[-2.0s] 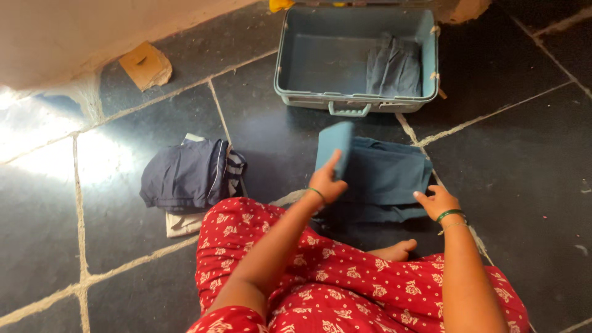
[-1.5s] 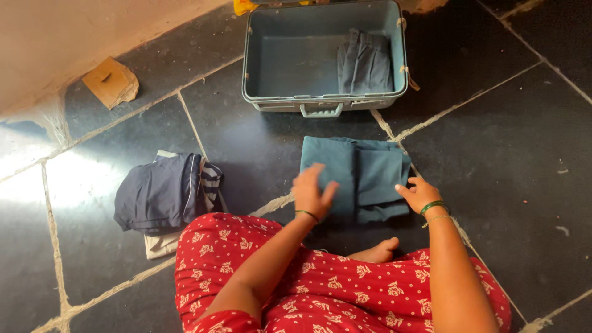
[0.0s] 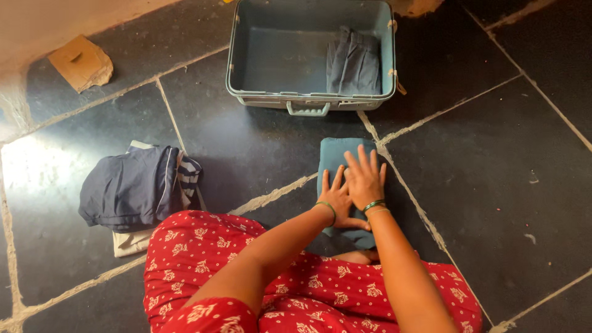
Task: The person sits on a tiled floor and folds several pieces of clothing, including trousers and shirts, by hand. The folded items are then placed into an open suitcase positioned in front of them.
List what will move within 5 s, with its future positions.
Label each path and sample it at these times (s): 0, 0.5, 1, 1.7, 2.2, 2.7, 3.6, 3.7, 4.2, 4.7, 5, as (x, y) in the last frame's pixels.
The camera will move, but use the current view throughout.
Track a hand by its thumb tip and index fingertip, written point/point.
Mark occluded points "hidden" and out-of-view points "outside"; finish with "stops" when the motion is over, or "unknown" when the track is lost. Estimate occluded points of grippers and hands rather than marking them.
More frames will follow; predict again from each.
teal trousers: (350, 185) (349, 188) (317, 189) (319, 40) (311, 45) stops
navy shorts with white piping: (130, 187) (130, 187) (130, 187) (130, 187) (130, 187) (114, 184) (317, 167) (321, 195) (322, 189) stops
left hand: (367, 233)/(363, 183) (330, 192)/(321, 174) (266, 163)/(310, 169) (262, 149)/(270, 154) (280, 158)/(278, 161) (169, 186)/(131, 168) (259, 157)/(270, 156) (263, 171)/(272, 175) (280, 202)/(267, 184) (278, 201)/(275, 190) (276, 199)/(272, 189)
right hand: (347, 173)/(348, 155) (361, 176)/(382, 176) (327, 186)/(324, 180) (345, 34)/(354, 25) (315, 223)/(340, 180) (307, 228)/(334, 185) (441, 178)/(457, 173) (442, 177)/(456, 174) (293, 221)/(299, 196) (293, 219)/(294, 195) (310, 211)/(309, 191)

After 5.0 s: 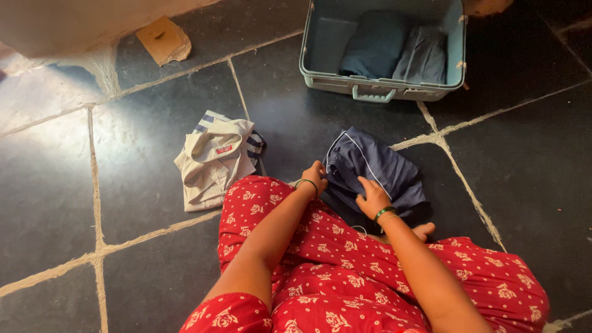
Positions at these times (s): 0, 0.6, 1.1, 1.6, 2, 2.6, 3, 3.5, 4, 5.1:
navy shorts with white piping: (375, 176) (378, 180) (377, 180) (376, 181) (381, 168) (421, 128) (452, 134) (413, 135) (389, 171) (364, 163)
left hand: (325, 181)/(322, 172) (328, 182)/(334, 170) (329, 181)/(336, 167) (340, 184)/(343, 167) (329, 158)/(310, 140) (352, 192)/(356, 169) (343, 179)/(337, 169) (314, 159)/(323, 154) (321, 182)/(303, 172) (333, 152)/(339, 161)
right hand: (359, 195)/(360, 176) (371, 191)/(369, 172) (363, 200)/(350, 180) (339, 208)/(356, 179) (400, 132)/(405, 118) (494, 105)/(476, 86) (548, 94)/(541, 79) (511, 159)/(513, 150) (446, 195)/(469, 187) (361, 177)/(365, 167)

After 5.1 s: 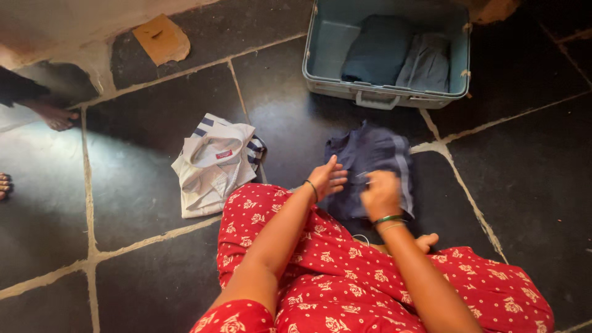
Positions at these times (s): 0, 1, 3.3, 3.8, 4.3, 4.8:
navy shorts with white piping: (368, 172) (363, 178) (355, 172) (362, 164) (404, 77) (339, 51)
left hand: (334, 158)/(340, 168) (342, 181)/(327, 156) (150, 40)/(163, 30) (189, 103)/(146, 123) (360, 143)/(331, 132) (366, 145)/(335, 132)
right hand: (365, 186)/(369, 177) (388, 185)/(404, 172) (357, 196)/(344, 170) (364, 189)/(355, 166) (425, 75)/(421, 75) (348, 39)/(358, 33)

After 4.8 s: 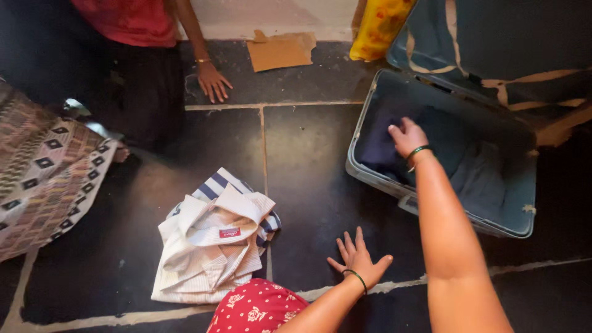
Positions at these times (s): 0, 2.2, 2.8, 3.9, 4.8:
navy shorts with white piping: (384, 139) hidden (391, 168) stops
white pinstriped shirt: (211, 245) outside (421, 325) (412, 311) outside
right hand: (397, 128)/(409, 123) outside outside outside outside

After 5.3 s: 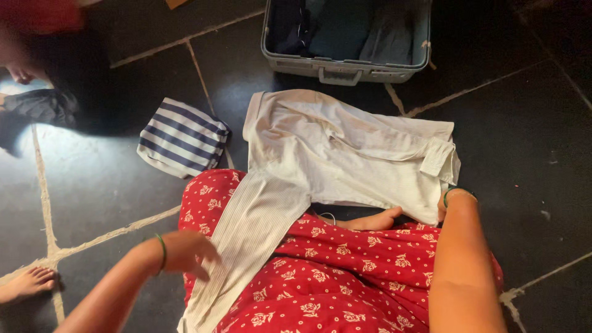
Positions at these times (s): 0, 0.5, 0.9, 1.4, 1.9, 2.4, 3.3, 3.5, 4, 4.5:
white pinstriped shirt: (347, 157) (360, 163) (352, 158) (352, 165) (344, 160) (353, 151) (345, 154) (347, 151) stops
left hand: (207, 280)/(220, 261) (287, 103)/(277, 95) (292, 115)/(287, 101) (287, 113)/(278, 106) (260, 107)/(259, 110) (302, 127)/(300, 111) (247, 134)/(243, 142) (247, 131)/(243, 138) (245, 129)/(243, 136) (249, 127)/(243, 122)
right hand: (437, 216)/(440, 215) (445, 174)/(461, 172) (490, 138)/(496, 128) (443, 5)/outside (445, 139)/(447, 134) (397, 152)/(407, 137) (432, 162)/(445, 172) (431, 162)/(447, 169) (442, 154)/(439, 169) (446, 147)/(458, 150)

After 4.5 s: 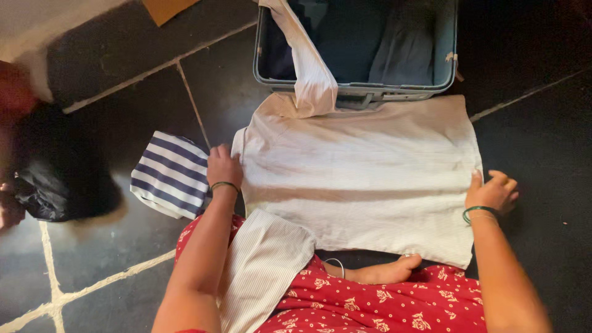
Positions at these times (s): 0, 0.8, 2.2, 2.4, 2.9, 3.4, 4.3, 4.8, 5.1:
white pinstriped shirt: (359, 178) (363, 174) (360, 165) (357, 163) (370, 172) (358, 186) (361, 178) (369, 157) (367, 170)
left hand: (240, 155)/(234, 150) (310, 147)/(306, 131) (262, 99)/(283, 110) (259, 98)/(283, 109) (292, 109)/(277, 111) (279, 125)/(269, 119) (280, 128)/(267, 107) (282, 117)/(275, 101) (283, 117)/(279, 107)
right hand: (474, 169)/(488, 172) (464, 134)/(492, 121) (317, 223)/(319, 196) (356, 170)/(355, 164) (370, 209)/(361, 201) (434, 122)/(416, 112) (481, 127)/(492, 133) (344, 166)/(349, 144) (308, 194)/(312, 183)

